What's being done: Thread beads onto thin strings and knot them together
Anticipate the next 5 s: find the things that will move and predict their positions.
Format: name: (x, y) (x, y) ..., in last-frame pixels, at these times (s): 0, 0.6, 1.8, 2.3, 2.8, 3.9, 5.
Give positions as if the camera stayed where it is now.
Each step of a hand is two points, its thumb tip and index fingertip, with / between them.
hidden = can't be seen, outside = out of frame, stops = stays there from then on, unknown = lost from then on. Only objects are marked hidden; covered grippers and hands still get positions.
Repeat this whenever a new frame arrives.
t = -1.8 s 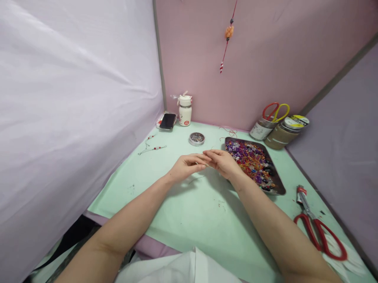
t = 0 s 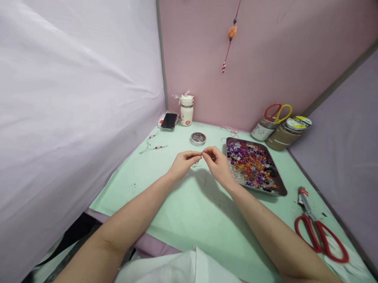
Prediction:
thin green beaded string: (199, 160) (198, 158) (199, 161) (201, 162) (205, 158) (207, 159) (203, 160)
left hand: (202, 157)/(203, 154) (199, 154)/(201, 151) (202, 157)/(201, 158) (202, 157)/(202, 158) (200, 156)/(200, 156) (197, 152)/(202, 158) (197, 158)/(195, 161)
right hand: (204, 154)/(203, 155) (206, 155)/(206, 155) (204, 157)/(201, 157) (204, 157)/(205, 159) (209, 152)/(211, 155) (211, 152)/(215, 155) (210, 160)/(211, 162)

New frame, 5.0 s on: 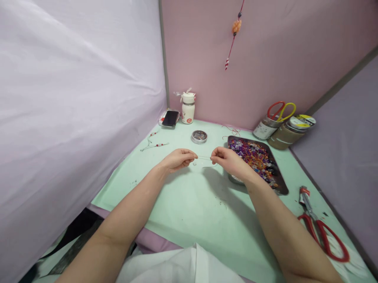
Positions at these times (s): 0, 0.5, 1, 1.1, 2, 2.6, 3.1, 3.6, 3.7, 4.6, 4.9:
thin green beaded string: (204, 158) (207, 157) (209, 157) (209, 157) (212, 153) (213, 151) (213, 150) (214, 151) (214, 151) (205, 160) (199, 168)
left hand: (198, 156)/(196, 159) (196, 155)/(194, 157) (193, 150)/(196, 157) (193, 149)/(196, 156) (188, 145)/(191, 153) (187, 145)/(190, 153) (188, 145)/(190, 153) (188, 143)/(190, 155) (188, 143)/(190, 155) (178, 164)/(179, 164) (176, 165)/(177, 165)
right hand: (211, 158)/(213, 160) (221, 156)/(222, 161) (226, 158)/(224, 161) (226, 157)/(225, 161) (236, 153)/(238, 157) (242, 151)/(243, 154) (242, 148)/(247, 152) (247, 147)/(248, 151) (246, 148)/(248, 151) (234, 155)/(237, 160) (223, 162)/(224, 166)

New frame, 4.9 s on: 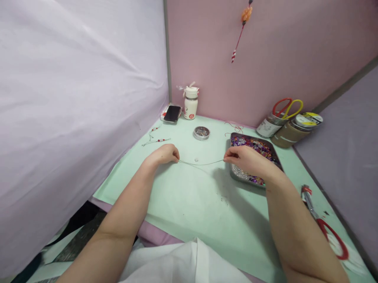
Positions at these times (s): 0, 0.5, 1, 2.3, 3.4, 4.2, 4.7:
thin green beaded string: (201, 164) (199, 165) (177, 157) (202, 153) (193, 151) (196, 154) (196, 154)
left hand: (177, 161)/(179, 161) (206, 151)/(208, 151) (208, 157)/(206, 160) (202, 153)/(201, 155) (194, 152)/(196, 153) stops
right hand: (226, 158)/(227, 163) (212, 157)/(213, 162) (209, 156)/(210, 161) (206, 153)/(206, 156) (202, 157)/(200, 155) stops

